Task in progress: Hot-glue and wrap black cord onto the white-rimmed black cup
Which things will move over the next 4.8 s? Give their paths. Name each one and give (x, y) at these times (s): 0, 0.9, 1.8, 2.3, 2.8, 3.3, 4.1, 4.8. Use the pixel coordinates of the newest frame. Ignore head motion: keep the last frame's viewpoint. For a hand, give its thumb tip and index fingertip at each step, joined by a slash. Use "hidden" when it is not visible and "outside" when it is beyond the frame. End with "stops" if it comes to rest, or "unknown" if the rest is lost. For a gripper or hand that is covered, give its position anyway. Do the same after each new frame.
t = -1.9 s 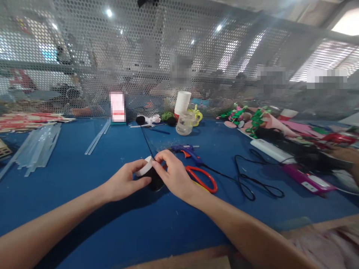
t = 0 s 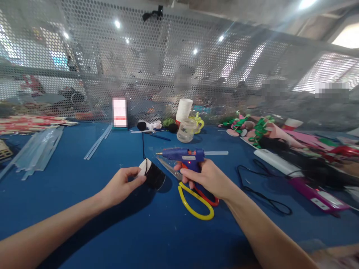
blue hot glue gun: (185, 156) (177, 176) (178, 176) (178, 176) (179, 173) (180, 173) (178, 176) (180, 173)
right hand: (181, 169)/(179, 170) (174, 183)/(171, 181) (177, 182)/(173, 184) (176, 182)/(173, 183) (177, 180)/(176, 182) (178, 183)/(175, 184) (176, 184)/(173, 183) (178, 181)/(176, 183)

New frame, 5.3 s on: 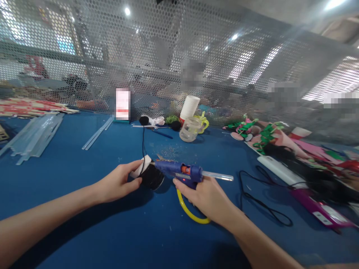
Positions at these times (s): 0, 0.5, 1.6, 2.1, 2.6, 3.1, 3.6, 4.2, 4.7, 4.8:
blue hot glue gun: (181, 170) (181, 170) (177, 177) (171, 182) (182, 169) stops
right hand: (181, 183)/(173, 180) (178, 183)/(174, 182) (175, 184)/(172, 185) (171, 189)/(171, 193) (181, 183)/(172, 183) (177, 174)/(180, 184) (177, 176)/(174, 184) (181, 179)/(169, 179) (175, 180)/(179, 190) (176, 179)/(178, 188)

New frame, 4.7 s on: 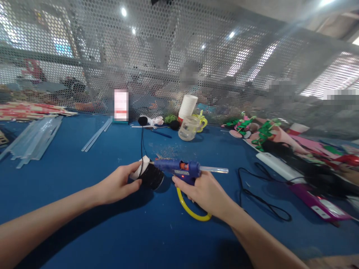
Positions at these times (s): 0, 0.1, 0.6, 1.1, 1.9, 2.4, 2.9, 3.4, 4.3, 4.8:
white-rimmed black cup: (150, 173) (150, 174) (150, 173) (150, 174) (150, 174) (150, 175) (150, 175) (149, 174) (156, 181) (157, 180)
blue hot glue gun: (180, 167) (180, 165) (180, 168) (179, 164) (187, 160) (188, 152) (192, 155) (198, 160) stops
black cord: (142, 143) (142, 143) (142, 143) (142, 143) (142, 143) (142, 143) (142, 143) (155, 140) (159, 145) (156, 145)
left hand: (141, 181)/(149, 176) (141, 179)/(149, 176) (141, 180)/(148, 176) (142, 180)/(149, 176) (141, 181)/(148, 177) (141, 182)/(148, 176) (141, 184)/(150, 177) (140, 182)/(146, 180) (147, 187)/(146, 193) (147, 188)/(150, 193)
right hand: (175, 179)/(179, 189) (175, 178)/(178, 187) (174, 182)/(175, 188) (174, 174)/(176, 181) (179, 173)/(182, 182) (184, 153)/(188, 163) (165, 148)/(166, 158) (153, 146)/(151, 151) (160, 154)/(165, 162) (157, 156)/(162, 164)

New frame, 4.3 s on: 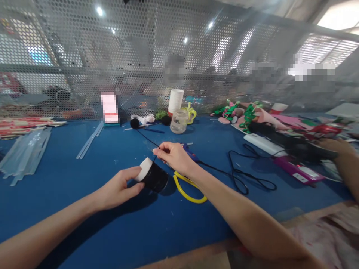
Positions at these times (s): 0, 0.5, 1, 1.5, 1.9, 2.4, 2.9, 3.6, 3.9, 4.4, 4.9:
white-rimmed black cup: (153, 176) (154, 175) (154, 170) (158, 162) (156, 164) (152, 170) (150, 172) (151, 172) (151, 174) (151, 175) (147, 170)
blue hot glue gun: (188, 152) (188, 152) (188, 152) (188, 152) (188, 152) (188, 152) (188, 152) (188, 152) (188, 152) (178, 145) (178, 128)
black cord: (151, 142) (148, 142) (149, 142) (153, 138) (153, 138) (150, 142) (144, 143) (142, 139) (139, 141) stops
left hand: (144, 183)/(144, 189) (145, 184)/(148, 188) (144, 178)/(148, 176) (135, 162)/(133, 167) (131, 157)/(127, 170) (143, 165)/(144, 167) (150, 175)/(151, 177) (147, 168)/(147, 177) (145, 170)/(146, 178) (146, 172)/(145, 178) (142, 168)/(141, 176)
right hand: (153, 150)/(159, 157) (151, 152)/(156, 159) (154, 149)/(158, 157) (161, 141)/(165, 151) (160, 144)/(164, 151) (154, 152)/(157, 158) (150, 156)/(152, 161) (147, 155)/(147, 157) (174, 142)/(174, 143) (179, 151)/(180, 148) (175, 148)/(174, 150)

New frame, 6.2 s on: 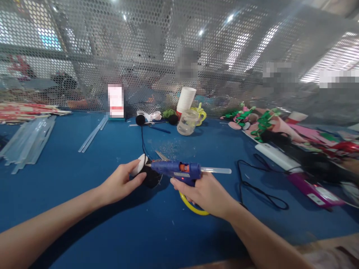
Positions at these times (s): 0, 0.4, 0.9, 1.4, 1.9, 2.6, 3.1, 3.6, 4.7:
blue hot glue gun: (179, 170) (179, 172) (181, 169) (182, 165) (182, 169) (176, 175) (182, 164) (182, 165) (175, 177)
right hand: (173, 180)/(176, 188) (171, 183)/(175, 187) (175, 178)/(178, 187) (177, 175)/(180, 187) (175, 178)/(182, 190) (171, 186)/(174, 192) (176, 174)/(182, 187) (176, 175)/(182, 189) (169, 184)/(173, 189)

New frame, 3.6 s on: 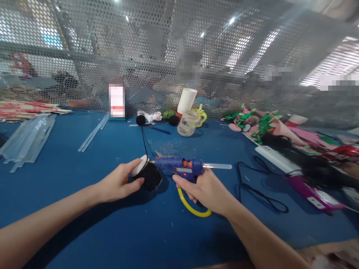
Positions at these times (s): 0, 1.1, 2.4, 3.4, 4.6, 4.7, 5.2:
white-rimmed black cup: (149, 173) (147, 172) (149, 174) (148, 177) (153, 184) (154, 184) (153, 179)
blue hot glue gun: (182, 165) (175, 178) (188, 147) (191, 154) stops
black cord: (144, 141) (144, 141) (144, 141) (154, 140) (153, 145) stops
left hand: (145, 179)/(147, 175) (146, 178)/(148, 173) (146, 180)/(148, 174) (145, 180)/(147, 178) (148, 187)/(146, 188) (148, 187)/(145, 188) (146, 187)/(149, 183)
right hand: (176, 176)/(181, 189) (169, 185)/(172, 190) (186, 150)/(187, 158) (156, 149)/(157, 153) (156, 159)/(159, 165) (156, 158)/(159, 164) (158, 156)/(158, 165)

